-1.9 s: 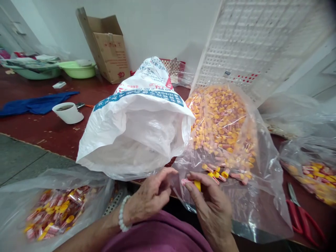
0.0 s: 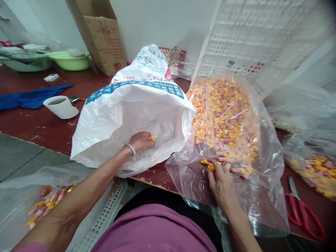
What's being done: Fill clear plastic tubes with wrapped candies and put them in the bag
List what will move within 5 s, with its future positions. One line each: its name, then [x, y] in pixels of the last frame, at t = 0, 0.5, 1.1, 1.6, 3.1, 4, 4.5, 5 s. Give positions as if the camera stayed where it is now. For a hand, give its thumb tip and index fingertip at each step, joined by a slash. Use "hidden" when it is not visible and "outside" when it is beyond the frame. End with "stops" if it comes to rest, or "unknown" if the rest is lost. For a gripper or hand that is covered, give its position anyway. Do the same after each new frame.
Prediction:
wrapped candy with yellow cap: [153, 137] [150, 144] [168, 165] [129, 131] [161, 164] [162, 168] [35, 198] hidden
wrapped candy with yellow cap: [211, 167] [200, 166] [177, 167] [138, 130] [170, 166] [171, 169] [50, 189] hidden
wrapped candy with yellow cap: hidden hidden [209, 165] [207, 162] [183, 166] [179, 174] [57, 184] hidden
left hand: [153, 142]/[151, 143] [158, 150]/[160, 143] [177, 174]/[178, 174] [151, 139]/[149, 136] [179, 177]/[173, 176] [180, 181]/[181, 175] [67, 186]/[72, 188] unknown
right hand: [210, 168]/[209, 160] [202, 171]/[205, 164] [165, 181]/[177, 163] [209, 168]/[209, 162] [173, 185]/[187, 160] [168, 189]/[179, 170] unknown

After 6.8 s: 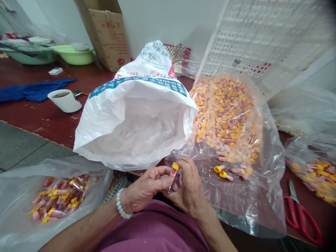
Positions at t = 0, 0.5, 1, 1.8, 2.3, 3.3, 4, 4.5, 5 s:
wrapped candy with yellow cap: [174, 170] [150, 127] [169, 116] [149, 130] [160, 152] [168, 165] [153, 106] [158, 115] [166, 113]
wrapped candy with yellow cap: [219, 169] [219, 169] [210, 167] [211, 165] [185, 161] [179, 164] hidden hidden hidden
wrapped candy with yellow cap: [226, 176] [226, 176] [226, 176] [226, 176] [226, 176] [226, 176] [205, 162] [202, 162] [202, 163]
left hand: [173, 178]/[177, 180] [157, 136]/[158, 133] [171, 119]/[169, 116] [157, 137]/[160, 125] [172, 158]/[171, 139] [179, 172]/[181, 173] [152, 112]/[155, 109] [155, 115]/[160, 115] [165, 120]/[164, 113]
right hand: [166, 182]/[174, 165] [205, 173]/[212, 162] [209, 169]/[210, 163] [211, 172]/[212, 164] [186, 162]/[188, 160] [165, 181]/[177, 162] [206, 167]/[205, 159] [201, 165]/[202, 159] [201, 165]/[201, 160]

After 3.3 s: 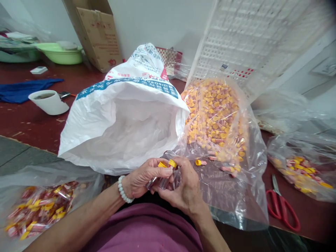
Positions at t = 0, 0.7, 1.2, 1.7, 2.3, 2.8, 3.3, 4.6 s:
wrapped candy with yellow cap: [161, 167] [147, 109] [152, 117] [159, 115] [139, 146] [132, 169] [136, 166] hidden
wrapped candy with yellow cap: [171, 165] hidden hidden hidden [149, 145] [141, 169] [143, 163] hidden
wrapped candy with yellow cap: [201, 162] [198, 162] [195, 162] [195, 163] [183, 150] [160, 160] [151, 168] hidden
left hand: [172, 173]/[174, 174] [145, 114]/[149, 111] [149, 117]/[154, 117] [158, 122]/[158, 115] [151, 153]/[153, 148] [145, 183]/[152, 173] [154, 174]/[153, 172] unknown
right hand: [158, 183]/[169, 164] [199, 167]/[198, 160] [194, 166]/[195, 159] [194, 166]/[194, 161] [182, 154]/[185, 151] [163, 158]/[166, 156] [143, 183]/[153, 167] [137, 142]/[138, 136]

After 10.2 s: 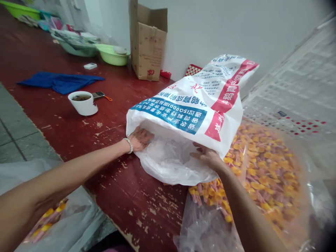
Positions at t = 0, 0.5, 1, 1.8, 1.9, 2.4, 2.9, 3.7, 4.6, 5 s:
white woven sack with blue and red print: [190, 118] [187, 122] [182, 128] stops
bunch of clear plastic tubes: hidden hidden [139, 167] [156, 237] [155, 237] outside [114, 209] [146, 204] [164, 248] outside
left hand: [149, 144]/[152, 137] [142, 152]/[137, 152] [150, 174]/[153, 163] [160, 233]/[168, 217] [159, 246]/[164, 232] outside [123, 220]/[126, 213] [137, 204]/[154, 191] outside/[173, 226] outside
right hand: [191, 153]/[193, 144] [177, 167]/[174, 160] [170, 176]/[170, 164] [160, 251]/[159, 228] outside/[159, 233] outside/[131, 238] [166, 160]/[173, 155] [160, 195]/[155, 191] outside outside

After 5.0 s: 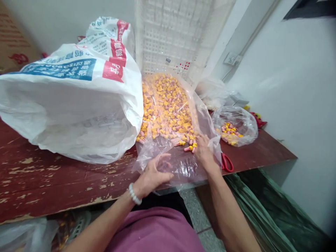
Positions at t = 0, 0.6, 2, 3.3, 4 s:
wrapped candy with yellow cap: hidden hidden [151, 153] [134, 167] hidden
wrapped candy with yellow cap: hidden hidden hidden [151, 147] [137, 176]
bunch of clear plastic tubes: [164, 167] [143, 155] [136, 175] [127, 174] [133, 178]
left hand: [170, 174]/[167, 155] [154, 157]/[138, 139] [145, 181]/[146, 167] [141, 180]/[136, 166] [145, 188]/[141, 178]
right hand: [199, 147]/[195, 139] [184, 147]/[189, 140] [150, 158]/[152, 152] [155, 151]/[154, 150] [144, 172]/[140, 174]

